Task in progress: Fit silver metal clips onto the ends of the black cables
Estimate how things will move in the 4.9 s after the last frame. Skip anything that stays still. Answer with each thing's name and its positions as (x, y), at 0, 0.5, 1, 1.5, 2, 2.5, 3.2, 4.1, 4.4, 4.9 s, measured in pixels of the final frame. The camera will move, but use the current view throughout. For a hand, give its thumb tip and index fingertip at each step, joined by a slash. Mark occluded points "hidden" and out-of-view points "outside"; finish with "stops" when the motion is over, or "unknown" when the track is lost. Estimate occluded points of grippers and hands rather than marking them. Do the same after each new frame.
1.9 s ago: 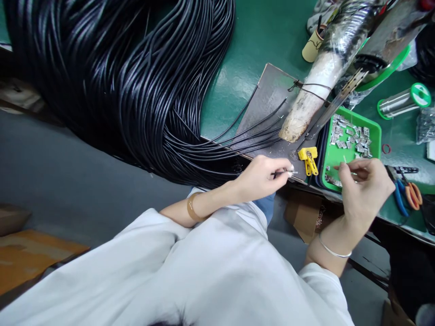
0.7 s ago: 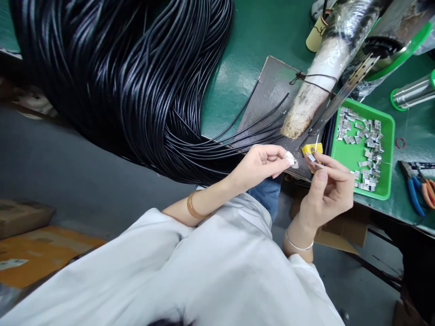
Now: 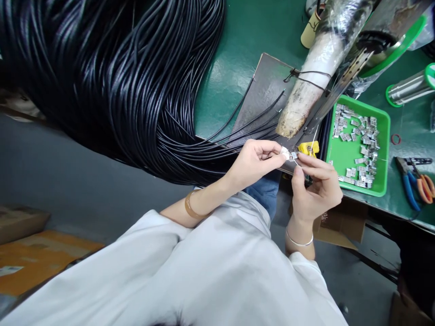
left hand: (296, 159)/(288, 163) (291, 155)/(290, 158) (291, 152)/(291, 155) (289, 155)/(289, 158) (288, 156)/(288, 157) (291, 153)/(290, 155) (291, 160)/(285, 162) (290, 153)/(288, 158) (289, 156)/(286, 160) (298, 168)/(285, 168)
right hand: (295, 168)/(299, 170) (294, 164)/(296, 166) (292, 162)/(294, 165) (290, 166)/(293, 171) (294, 163)/(296, 161) (293, 164)/(298, 165) (298, 161)/(301, 161) (295, 161)/(298, 164) (293, 166)/(295, 169) (303, 164)/(308, 165)

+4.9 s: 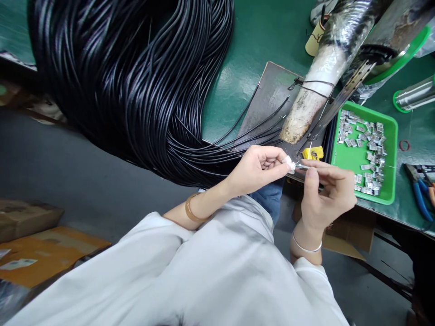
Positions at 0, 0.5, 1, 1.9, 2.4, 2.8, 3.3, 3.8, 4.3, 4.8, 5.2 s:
black cable: (279, 164) (279, 168) (279, 165) (277, 154) (277, 159) (271, 190) hidden hidden hidden hidden hidden
silver metal clip: (300, 167) (300, 171) (303, 168) (301, 155) (298, 160) (289, 195) hidden hidden hidden hidden hidden
black cable: hidden hidden hidden hidden hidden hidden hidden hidden (248, 86) (282, 169) (279, 168)
silver metal clip: hidden hidden hidden hidden hidden hidden hidden hidden (369, 170) (335, 170) (303, 166)
thin silver solder wire: (311, 150) (314, 151) (338, 184) (305, 155) (327, 139) (339, 147) (349, 153) (349, 150) (338, 162) (334, 155) (312, 154)
left hand: (302, 174)/(289, 174) (299, 180)/(297, 176) (299, 176)/(294, 175) (295, 158)/(292, 163) (292, 164)/(289, 169) (278, 193)/(278, 193) (231, 146)/(236, 131) (242, 143)/(245, 143) (253, 108)/(253, 105) (295, 177)/(294, 176) (298, 179)/(290, 176)
right hand: (307, 170)/(312, 170) (302, 172)/(309, 173) (342, 192)/(336, 192) (299, 166)/(304, 165) (299, 173)/(303, 176) unknown

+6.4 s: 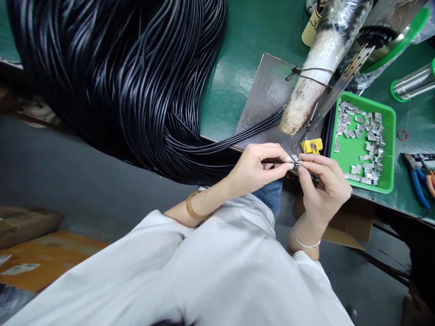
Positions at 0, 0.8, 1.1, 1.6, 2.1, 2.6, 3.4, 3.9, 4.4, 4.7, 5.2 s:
black cable: (279, 162) (277, 163) (275, 162) (275, 154) (276, 148) (277, 145) (276, 151) (278, 149) (276, 151) (279, 158) (273, 155)
silver metal clip: (296, 158) (294, 154) (294, 157) (300, 155) (296, 148) (300, 146) (298, 151) (299, 149) (296, 152) (302, 161) (298, 154)
thin silver solder wire: (305, 145) (301, 144) (304, 143) (306, 149) (317, 139) (316, 137) (312, 139) (314, 136) (318, 133) (305, 152) (311, 154)
left hand: (292, 167)/(291, 170) (291, 168)/(290, 170) (297, 169)/(288, 170) (291, 158)/(290, 162) (292, 151)/(292, 155) (292, 149)/(293, 153) (291, 155)/(292, 158) (292, 154)/(295, 154) (291, 157)/(292, 159) (299, 165)/(292, 167) (291, 153)/(288, 160)
right hand: (300, 167)/(299, 164) (297, 164)/(297, 161) (296, 167)/(298, 166) (303, 168)/(308, 168) (296, 163)/(300, 164) (296, 162)/(300, 165) (297, 162)/(300, 160) (296, 158)/(296, 157) (295, 162)/(299, 163) (304, 164)/(308, 162) (325, 164)/(336, 159)

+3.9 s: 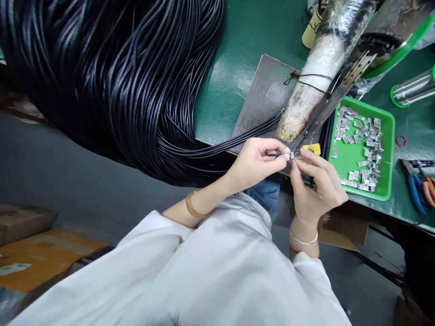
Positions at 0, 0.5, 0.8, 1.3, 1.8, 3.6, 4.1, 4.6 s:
black cable: (275, 155) (273, 157) (275, 164) (270, 160) (275, 156) hidden hidden hidden
silver metal clip: (296, 155) (294, 159) (299, 168) (295, 161) (297, 154) hidden hidden hidden
black cable: hidden hidden hidden hidden hidden hidden (217, 115) (278, 170)
bunch of black cable ends: (254, 131) (254, 131) (254, 131) (254, 131) (254, 131) (264, 121) (256, 124) (256, 124)
thin silver solder wire: (312, 142) (316, 139) (303, 158) (308, 161) (317, 142) (353, 145) hidden hidden
left hand: (289, 160)/(292, 160) (288, 163)/(289, 165) (296, 172)/(288, 174) (288, 159)/(285, 166) (289, 155)/(286, 161) (256, 126)/(256, 126) (226, 103)/(234, 100) (290, 179)/(287, 178)
right hand: (293, 164)/(293, 163) (292, 168)/(296, 170) (301, 171)/(305, 169) (322, 172)/(333, 167) (293, 164)/(296, 166) (353, 165)/(359, 167) unknown

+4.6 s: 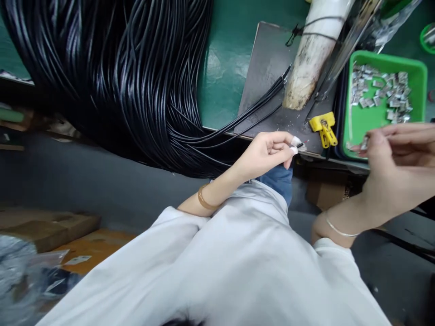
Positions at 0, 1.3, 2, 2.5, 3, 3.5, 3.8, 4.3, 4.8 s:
black cable: (290, 145) (282, 149) (280, 141) (284, 137) (283, 136) (281, 131) (283, 131) stops
silver metal clip: hidden (303, 137) (332, 132) (325, 132) (317, 135) (307, 131) (306, 129) (312, 124) (311, 124)
thin silver solder wire: hidden (325, 109) (327, 112) (334, 110) (326, 109) (327, 109) (330, 105) stops
left hand: (304, 153)/(301, 153) (298, 150)/(295, 152) (294, 143)/(289, 143) (302, 140)/(295, 141) (308, 141)/(303, 143) (308, 135)/(299, 138) (301, 130)/(300, 136) (299, 130)/(303, 131) (300, 128)/(302, 130)

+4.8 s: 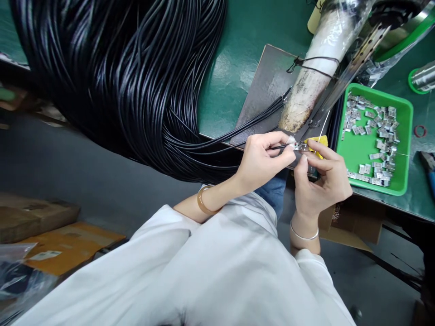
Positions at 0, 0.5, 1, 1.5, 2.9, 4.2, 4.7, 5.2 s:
black cable: (279, 147) (279, 150) (280, 148) (279, 150) (275, 153) (277, 151) (277, 154) (281, 167)
silver metal clip: (303, 147) (303, 149) (305, 147) (302, 150) (296, 155) (302, 144) (304, 154) (302, 166)
thin silver solder wire: (323, 129) (316, 134) (316, 132) (314, 134) (313, 137) (311, 132) (306, 138) (304, 151)
left hand: (293, 149)/(295, 150) (293, 150)/(294, 154) (295, 149)/(297, 150) (294, 151)/(294, 154) (296, 156)/(286, 159) (289, 149)/(297, 151) (293, 156)/(294, 161) (293, 172)/(297, 173)
right hand: (299, 161)/(303, 157) (298, 162)/(302, 159) (301, 160)/(304, 158) (299, 161)/(302, 160) (302, 158)/(305, 159) (298, 158)/(298, 156) (304, 161)/(309, 158) (307, 157)/(313, 160)

